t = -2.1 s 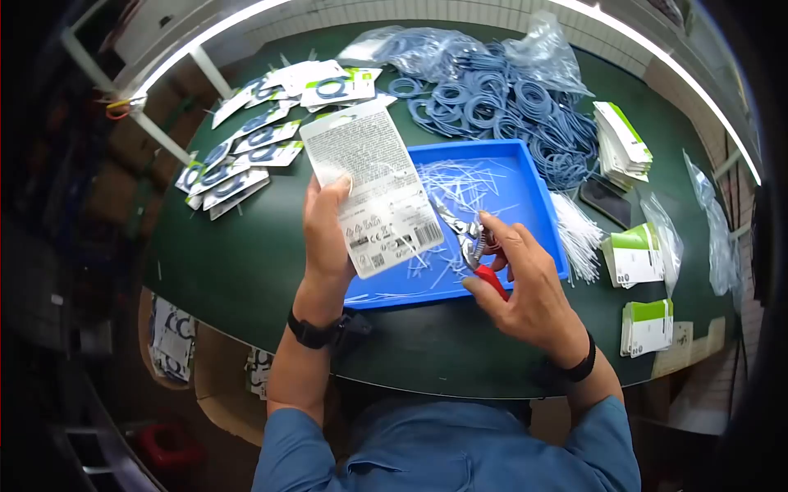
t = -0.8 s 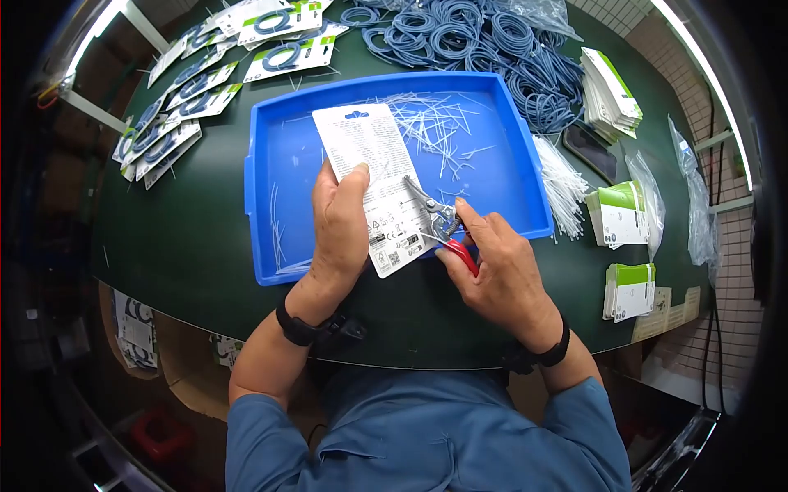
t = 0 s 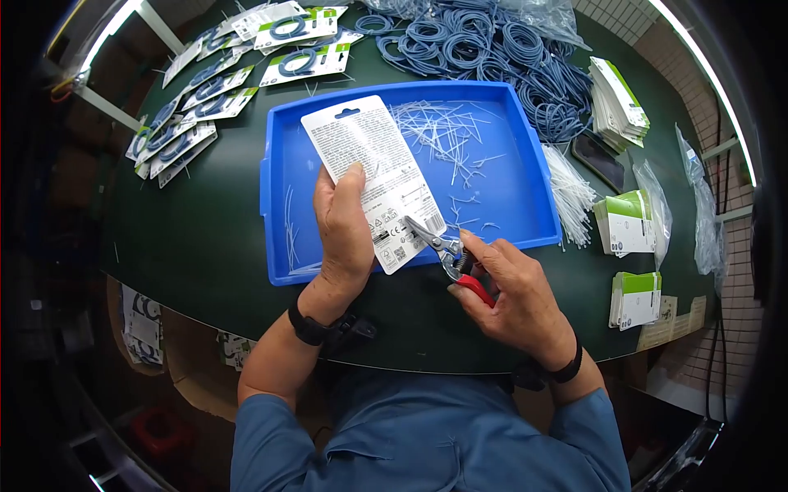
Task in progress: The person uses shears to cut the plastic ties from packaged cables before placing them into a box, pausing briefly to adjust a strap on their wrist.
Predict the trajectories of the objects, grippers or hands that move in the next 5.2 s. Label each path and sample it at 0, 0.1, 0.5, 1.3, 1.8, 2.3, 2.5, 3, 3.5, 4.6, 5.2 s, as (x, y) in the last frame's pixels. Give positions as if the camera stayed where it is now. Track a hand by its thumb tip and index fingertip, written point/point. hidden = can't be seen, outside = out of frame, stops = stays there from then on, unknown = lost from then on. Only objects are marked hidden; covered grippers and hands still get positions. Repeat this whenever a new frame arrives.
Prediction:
red-handled shears: (452, 257) (451, 255) (434, 242) (438, 238) (428, 211) (368, 263) (370, 264) (371, 267) (374, 262) (406, 236) (439, 182)
blue cable on green-white card: (374, 182) (376, 181) (390, 183) (386, 169) (254, 204) (235, 215) (237, 216) (237, 223) (241, 225) (304, 227) (164, 329)
left hand: (351, 163)/(364, 145) (351, 162)/(368, 144) (362, 168)/(384, 150) (363, 163)/(378, 140) (242, 135)/(272, 159) (229, 132)/(253, 194) (227, 135)/(252, 195) (215, 143)/(246, 197) (212, 148)/(252, 197) (281, 161)/(318, 207) (127, 333)/(153, 321)
right hand: (462, 292)/(463, 230) (460, 292)/(461, 229) (443, 279)/(450, 207) (445, 275)/(455, 209) (440, 258)/(440, 173) (394, 302)/(385, 235) (395, 304)/(386, 237) (398, 308)/(389, 239) (411, 296)/(390, 235) (385, 264)/(393, 227) (431, 214)/(436, 177)

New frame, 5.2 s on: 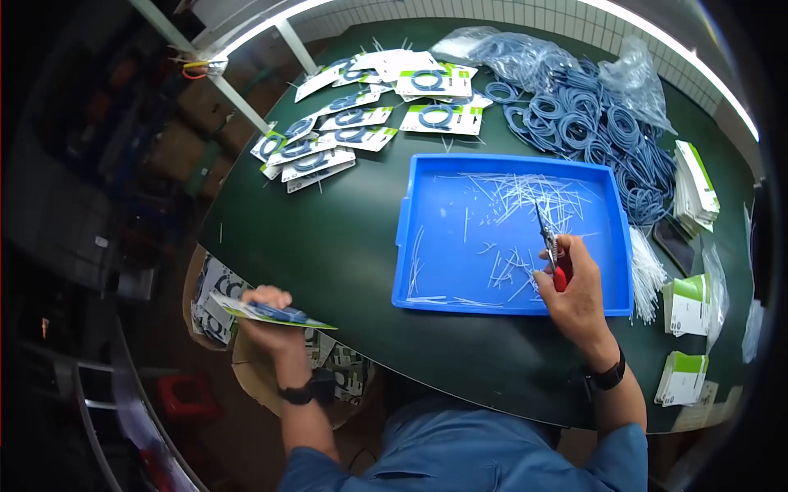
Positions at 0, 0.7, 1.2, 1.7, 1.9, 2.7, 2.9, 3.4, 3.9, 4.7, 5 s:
red-handled shears: (552, 250) (549, 248) (552, 247) (534, 268) (538, 273) (559, 276) (558, 275) (547, 281) (537, 294) (531, 297) (530, 293)
blue cable on green-white card: (299, 150) (299, 150) (300, 153) (322, 171) (434, 200) (510, 234) (509, 233) (505, 244) (481, 231) (480, 232) (493, 237)
left hand: (232, 305)/(265, 303) (264, 204)/(264, 200) (302, 159)/(301, 150) (306, 164)/(311, 150) (404, 192)/(417, 174) (484, 224)/(501, 216) (486, 230)/(503, 220) (484, 229)/(503, 224) (447, 211)/(474, 209) (449, 214)/(474, 210) (469, 220)/(491, 217)
right hand: (540, 274)/(550, 245) (536, 274)/(544, 243) (539, 274)/(545, 234) (526, 303)/(537, 241) (534, 312)/(550, 246) (552, 307)/(578, 252) (553, 306)/(577, 252) (546, 309)/(566, 260) (541, 324)/(549, 274) (535, 326)/(544, 277) (532, 325)/(544, 273)

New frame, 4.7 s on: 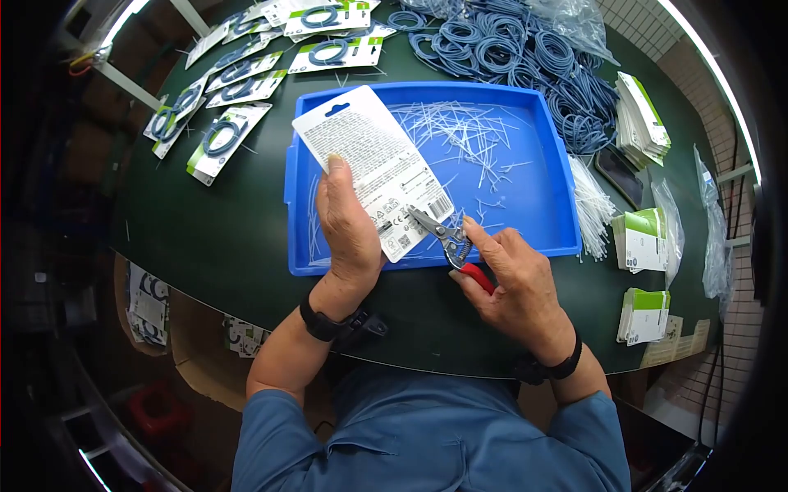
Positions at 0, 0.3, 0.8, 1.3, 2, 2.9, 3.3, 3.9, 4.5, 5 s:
red-handled shears: (453, 245) (451, 241) (449, 241) (495, 215) (421, 265) (440, 251) (447, 267) (450, 296) (470, 258) (467, 233)
blue cable on green-white card: (374, 172) (392, 176) (409, 182) (408, 143) (269, 204) (291, 207) (343, 216) (354, 219) (345, 222) (341, 230)
left hand: (330, 156)/(366, 147) (355, 159)/(389, 153) (379, 174)/(411, 164) (373, 143)/(396, 128) (262, 114)/(298, 188) (279, 125)/(322, 189) (352, 146)/(373, 201) (357, 166)/(382, 206) (334, 165)/(369, 209) (325, 166)/(367, 214)
right hand: (464, 278)/(467, 219) (460, 279)/(466, 215) (459, 275)/(467, 213) (488, 256)/(510, 189) (446, 303)/(440, 239) (461, 285)/(454, 231) (416, 264)/(439, 231) (414, 264)/(432, 257) (418, 259)/(438, 236) (425, 256)/(438, 226)

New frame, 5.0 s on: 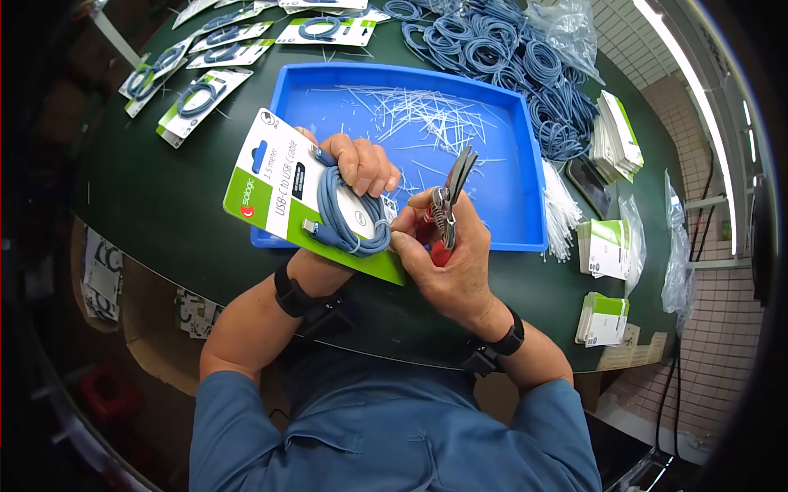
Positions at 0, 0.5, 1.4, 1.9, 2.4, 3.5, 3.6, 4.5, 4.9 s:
red-handled shears: (443, 214) (442, 213) (470, 170) (471, 161) (450, 171) (459, 197) (458, 197) (434, 227) (431, 229)
blue cable on green-white card: (315, 197) (326, 199) (134, 324) hidden hidden hidden hidden hidden hidden
blue cable on green-white card: (202, 103) (202, 103) (202, 103) (204, 97) (202, 73) (374, 149) (370, 149) (346, 149) (354, 155)
left hand: (306, 130)/(344, 183) (316, 128)/(353, 184) (83, 321)/(103, 311) (207, 113)/(194, 100) (199, 95)/(189, 82) (382, 143)/(397, 121) (380, 146)/(396, 122) (333, 123)/(353, 114) (339, 128)/(359, 121)
right hand: (398, 234)/(415, 204) (403, 236)/(414, 212) (453, 187)/(457, 161) (447, 184)/(457, 145) (437, 204)/(455, 146) (455, 234)/(486, 172) (452, 234)/(484, 173) (437, 263)/(449, 200) (438, 262)/(446, 202)

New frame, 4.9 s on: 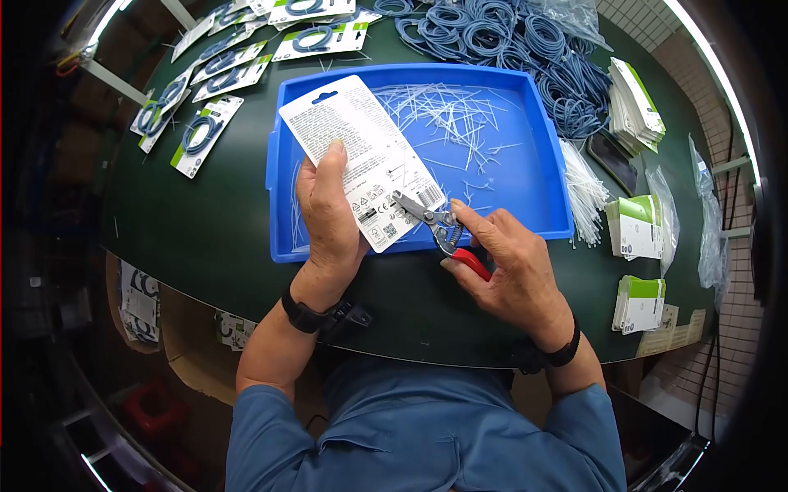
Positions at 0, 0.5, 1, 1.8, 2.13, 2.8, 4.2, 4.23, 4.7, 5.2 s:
red-handled shears: (445, 230) (434, 227) (428, 225) (492, 200) (421, 255) (379, 294) (376, 257) (371, 262) (383, 246) (393, 247)
blue cable on green-white card: (363, 162) (380, 164) (392, 168) (368, 135) (272, 206) (237, 245) (258, 227) (258, 228) (260, 221) (266, 211)
left hand: (335, 142)/(356, 130) (349, 147)/(381, 138) (357, 154)/(387, 142) (328, 123)/(353, 119) (304, 151)/(309, 181) (235, 186)/(278, 215) (253, 190)/(285, 195) (256, 191)/(287, 196) (258, 184)/(291, 194) (256, 174)/(291, 190)
right hand: (457, 263)/(456, 201) (441, 267)/(450, 198) (440, 260)/(447, 197) (482, 237)/(508, 168) (441, 282)/(435, 223) (410, 328)/(386, 266) (349, 271)/(367, 223) (345, 269)/(362, 225) (341, 252)/(358, 218) (339, 246)/(357, 215)

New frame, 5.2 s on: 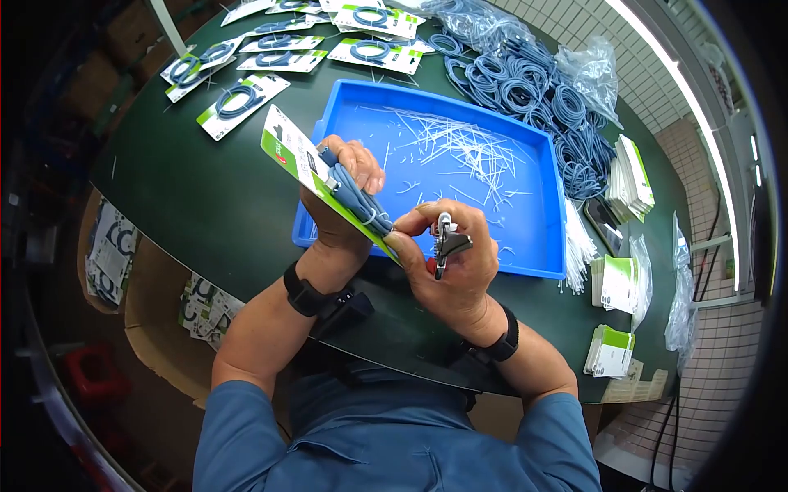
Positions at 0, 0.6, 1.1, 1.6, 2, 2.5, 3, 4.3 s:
red-handled shears: (445, 245) (472, 243) (483, 199) (479, 201) (472, 209) (465, 202) (494, 223) (464, 247)
blue cable on green-white card: (327, 183) (293, 174) (154, 303) hidden hidden hidden hidden hidden
blue cable on green-white card: (241, 103) (241, 103) (241, 103) (241, 103) (246, 93) (255, 124) (440, 157) (401, 162)
left hand: (321, 147)/(346, 174) (277, 135)/(311, 157) (98, 280)/(145, 282) (220, 130)/(207, 125) (241, 112)/(230, 95) (231, 105)/(254, 98) (417, 149)/(428, 126) (390, 144)/(400, 130)
right hand: (388, 236)/(422, 208) (401, 254)/(426, 219) (463, 217)/(472, 191) (462, 221)/(470, 191) (456, 231)/(463, 190) (455, 238)/(464, 176) (482, 268)/(519, 200) (468, 281)/(485, 220)

